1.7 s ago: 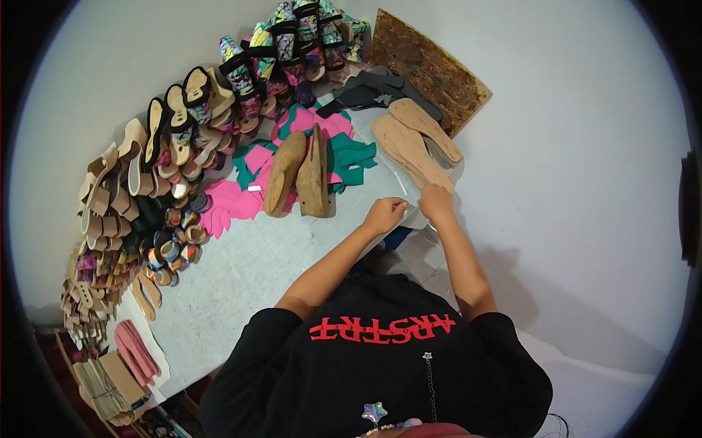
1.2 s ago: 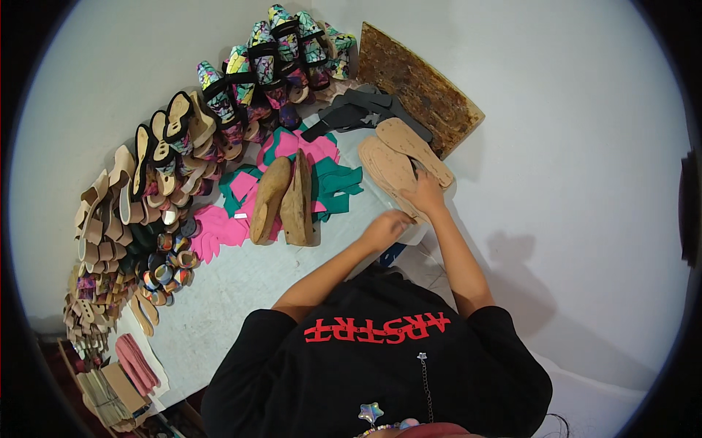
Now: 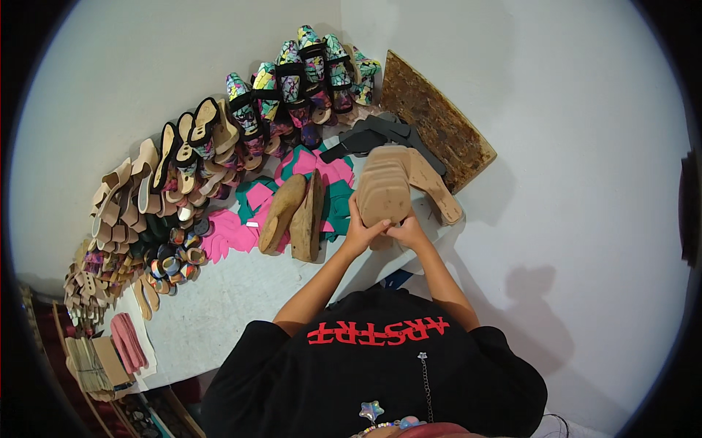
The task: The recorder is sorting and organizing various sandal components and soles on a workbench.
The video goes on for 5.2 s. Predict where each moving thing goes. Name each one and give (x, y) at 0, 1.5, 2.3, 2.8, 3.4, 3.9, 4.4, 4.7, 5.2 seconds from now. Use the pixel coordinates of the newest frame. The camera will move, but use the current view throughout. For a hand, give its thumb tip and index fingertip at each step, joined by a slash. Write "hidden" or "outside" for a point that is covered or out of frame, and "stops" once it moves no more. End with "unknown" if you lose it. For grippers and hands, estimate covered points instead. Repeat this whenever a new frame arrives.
stack of tan insoles: (384, 188) (373, 201) (401, 218) stops
stack of tan insoles: (432, 185) (432, 185) (432, 185) (424, 181) (418, 186) (417, 190) (456, 163) (454, 182) (451, 184)
left hand: (388, 221)/(366, 192) (371, 188)/(352, 184) (395, 203)/(378, 204) (399, 196)/(380, 184) (424, 182)/(417, 184) (375, 153)/(375, 151) (403, 175)/(411, 164) (411, 167)/(414, 159) (395, 151)/(397, 146)
right hand: (380, 229)/(390, 197) (380, 241)/(404, 198) (408, 211)/(423, 192) (427, 193)/(440, 187) (418, 202)/(442, 188) (420, 204)/(440, 187) (462, 180)/(457, 166) (458, 202)/(456, 186) (453, 204)/(455, 187)

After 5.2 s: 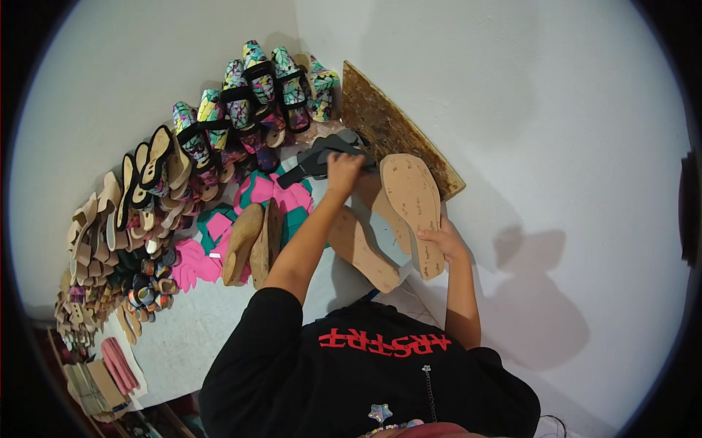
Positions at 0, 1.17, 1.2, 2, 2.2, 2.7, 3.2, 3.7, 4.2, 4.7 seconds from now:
stack of tan insoles: (415, 212) (384, 215) (382, 216) (393, 210) (391, 207) (388, 197) (387, 194) (391, 215) (393, 212) (394, 211)
left hand: (358, 171)/(360, 165) (379, 194)/(368, 187) (378, 193)/(368, 185) (382, 183)/(368, 169) (368, 163)/(367, 159) (374, 171)/(388, 164) (363, 166)/(377, 167) (370, 178)/(361, 181) (372, 171)/(365, 186) (366, 172)/(351, 176)
right hand: (417, 235)/(422, 211) (381, 231)/(397, 214) (381, 231)/(399, 212) (384, 232)/(402, 208) (388, 228)/(409, 202) (375, 221)/(396, 197) (376, 219)/(396, 192) (388, 228)/(401, 212) (400, 250)/(432, 229) (403, 249)/(432, 226)

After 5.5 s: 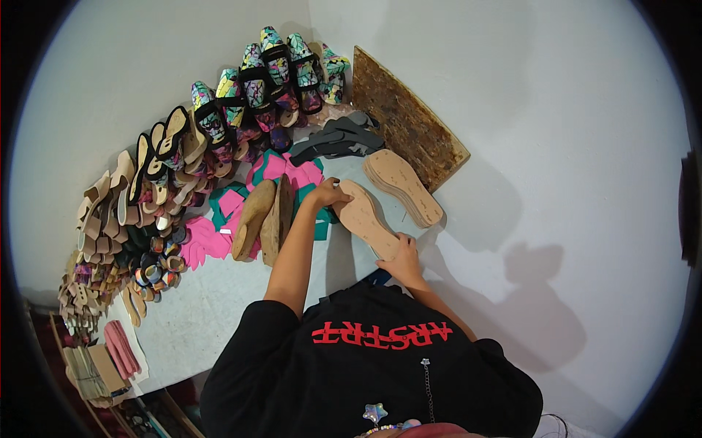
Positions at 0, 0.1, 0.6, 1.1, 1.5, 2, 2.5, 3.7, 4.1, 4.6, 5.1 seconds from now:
stack of tan insoles: (367, 221) (369, 219) (381, 212) stops
bunch of gray sandal straps: (351, 131) (351, 131) (351, 131) (351, 131) (347, 137) (337, 137) (326, 131) (339, 138) (339, 142) (338, 132) (335, 140)
bunch of black sandal straps: (321, 147) (321, 147) (321, 147) (323, 147) (333, 148) (322, 146) (312, 140) (322, 173) (318, 184) stops
left hand: (352, 201)/(337, 183) (353, 200)/(337, 183) (363, 192)/(350, 179) (327, 163)/(320, 150) (321, 161)/(316, 145) (309, 157)/(307, 142) (316, 156)/(303, 126) (301, 177)/(312, 159) (316, 174)/(309, 164) (337, 159)/(323, 156) (311, 141)/(309, 145)
right hand: (380, 262)/(398, 235) (381, 261)/(398, 234) (394, 250)/(415, 225) (377, 192)/(389, 170) (367, 148)/(370, 138) (365, 150)/(365, 139) (337, 149)/(333, 135) (356, 135)/(359, 123) (359, 135)/(359, 129) (354, 131)/(359, 117) (353, 148)/(361, 129)

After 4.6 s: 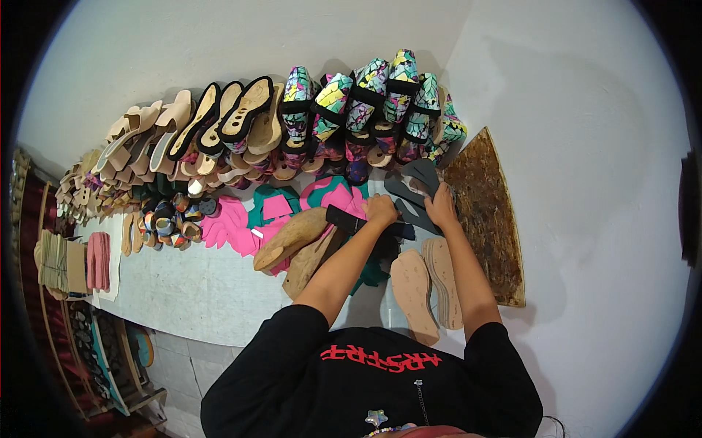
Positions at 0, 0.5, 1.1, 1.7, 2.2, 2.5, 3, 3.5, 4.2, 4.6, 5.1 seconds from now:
bunch of gray sandal straps: (415, 191) (408, 196) (413, 199) (401, 185) (424, 189) (424, 192) (394, 197) (427, 191) (421, 193) (430, 202) (430, 202)
bunch of black sandal straps: (373, 235) (373, 235) (373, 235) (373, 235) (373, 235) (373, 235) (373, 235) (373, 235) (373, 235) (372, 233) (394, 191)
navy sandal strap: (403, 231) (403, 231) (403, 231) (403, 231) (403, 231) (403, 231) (403, 231) (403, 231) (403, 231) (387, 218) (443, 178)
left hand: (399, 214)/(387, 203) (385, 185)/(380, 186) (401, 193)/(392, 180) (394, 176)/(387, 175) (393, 183)/(388, 177) (398, 190)/(388, 181) (369, 183)/(366, 176) (406, 189)/(399, 182) (383, 222)/(380, 201) (350, 230)/(359, 212) (376, 216)/(367, 185)
right hand: (430, 198)/(442, 186) (420, 213)/(435, 196) (417, 220)/(431, 199) (403, 207)/(416, 187) (433, 192)/(448, 181) (429, 199)/(441, 188) (410, 210)/(421, 199) (434, 196)/(446, 185) (417, 207)/(435, 190) (403, 224)/(402, 214) (418, 207)/(427, 200)

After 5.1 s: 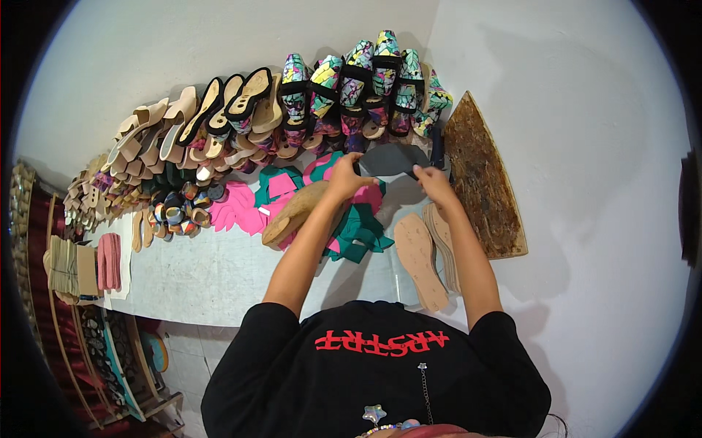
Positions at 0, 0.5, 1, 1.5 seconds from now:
bunch of black sandal straps: (391, 160) (418, 166) (406, 168) (329, 196)
left hand: (376, 183)/(365, 156) (405, 194)/(402, 184) (385, 187)/(379, 180) (326, 216)/(323, 205)
right hand: (415, 173)/(423, 168) (422, 160)/(432, 153) (407, 166)/(417, 161) (338, 192)/(340, 188)

